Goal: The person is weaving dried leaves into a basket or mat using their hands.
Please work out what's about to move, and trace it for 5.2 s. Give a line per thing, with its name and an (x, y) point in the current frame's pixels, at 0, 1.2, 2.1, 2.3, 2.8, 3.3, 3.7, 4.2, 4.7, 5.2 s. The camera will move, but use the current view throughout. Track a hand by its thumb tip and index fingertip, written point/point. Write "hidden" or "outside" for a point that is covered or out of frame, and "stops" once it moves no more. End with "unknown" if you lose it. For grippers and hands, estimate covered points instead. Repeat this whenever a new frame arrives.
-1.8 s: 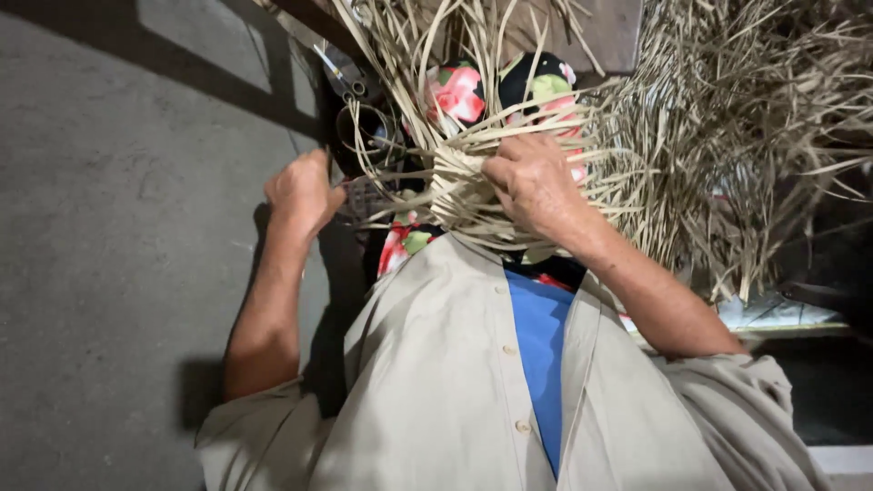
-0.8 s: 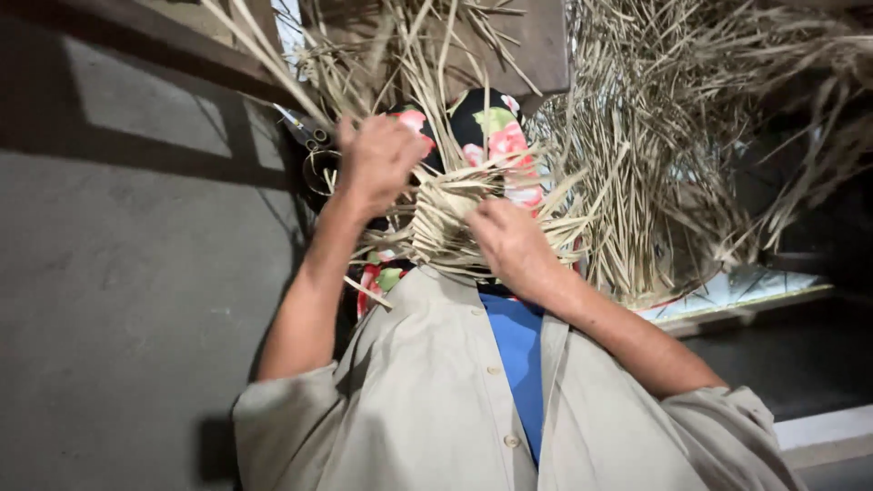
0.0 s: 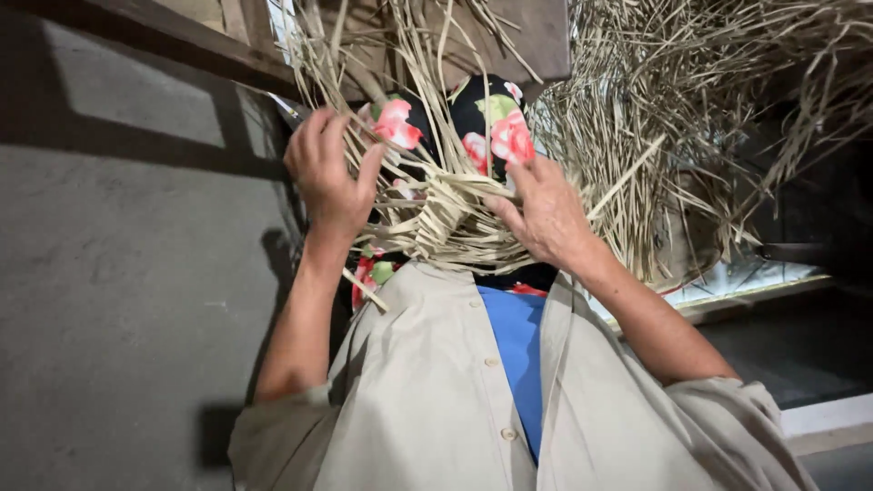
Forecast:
partly woven dried leaf piece: (450, 211) (454, 210) (426, 195) (422, 198) (424, 199) (431, 201) (431, 204) (436, 198) stops
left hand: (384, 147)/(352, 129) (346, 136)/(321, 130) (404, 194)/(384, 189) (403, 191)/(393, 187) (397, 191)/(395, 187) (411, 185)/(409, 187) (408, 187)/(405, 195) (413, 181)/(411, 194) (418, 173)/(414, 190) (412, 178)/(406, 203)
right hand: (485, 207)/(508, 184) (452, 259)/(462, 215) (426, 196)/(420, 178) (417, 202)/(415, 185) (401, 198)/(405, 189) (426, 198)/(437, 189) (403, 184)/(401, 172) (444, 205)/(454, 199) (592, 152)/(659, 94) (451, 212)/(468, 208)

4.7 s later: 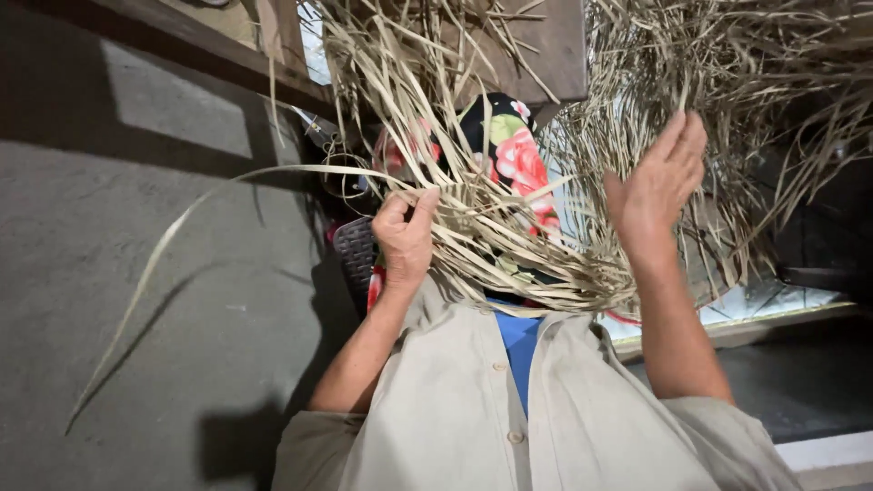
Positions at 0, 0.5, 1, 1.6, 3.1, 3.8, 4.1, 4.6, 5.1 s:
long dried leaf strip: hidden hidden hidden outside (548, 52) (567, 118) (559, 187) (481, 214) (404, 234)
left hand: (436, 188)/(431, 204) (430, 192)/(422, 216) (397, 171)/(411, 196) (382, 179)/(393, 202) (362, 190)/(376, 227) (421, 242)/(412, 235) (454, 273)/(449, 261) (286, 294)/(300, 309) (470, 265)/(513, 242)
right hand: (606, 173)/(673, 119) (466, 226)/(482, 223) (529, 130)/(528, 124) (626, 10)/outside (583, 130)/(580, 133) (619, 227)/(594, 230) (468, 266)/(457, 267) (533, 202)/(521, 201) (486, 272)/(494, 275)

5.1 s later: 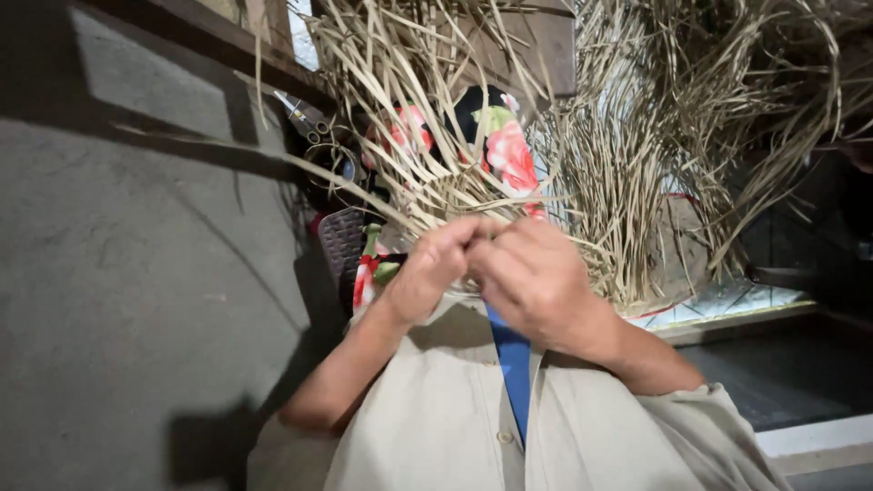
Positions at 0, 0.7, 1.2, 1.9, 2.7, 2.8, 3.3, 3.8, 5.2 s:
long dried leaf strip: (396, 218) (415, 194) (388, 160) (424, 184) (435, 170) (436, 167) (452, 143) (453, 123) (440, 164)
left hand: (463, 250)/(505, 230) (294, 66)/(297, 79) (279, 69)/(251, 69) (414, 201)/(415, 208) (414, 207)/(410, 202) (416, 207)/(411, 202) (403, 207)/(402, 206) (407, 207)/(405, 202) (406, 198)/(410, 198)
right hand: (480, 258)/(488, 261) (574, 331)/(572, 331) (655, 315)/(642, 303) (438, 174)/(446, 176) (452, 217)/(442, 211) (447, 222)/(438, 214) (388, 202)/(390, 193) (394, 202)/(387, 199) (419, 208)/(429, 210)

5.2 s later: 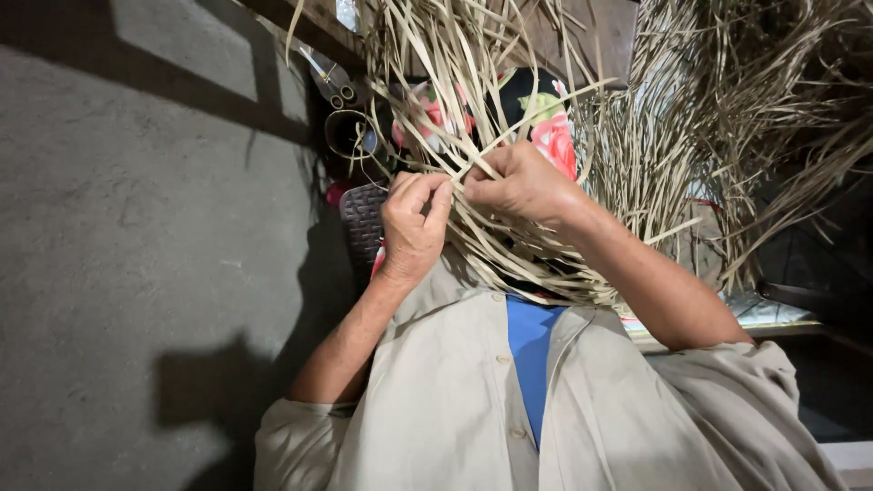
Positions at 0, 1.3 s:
long dried leaf strip: (488, 150) (405, 103)
right hand: (461, 195)/(470, 199) (451, 164)/(450, 164)

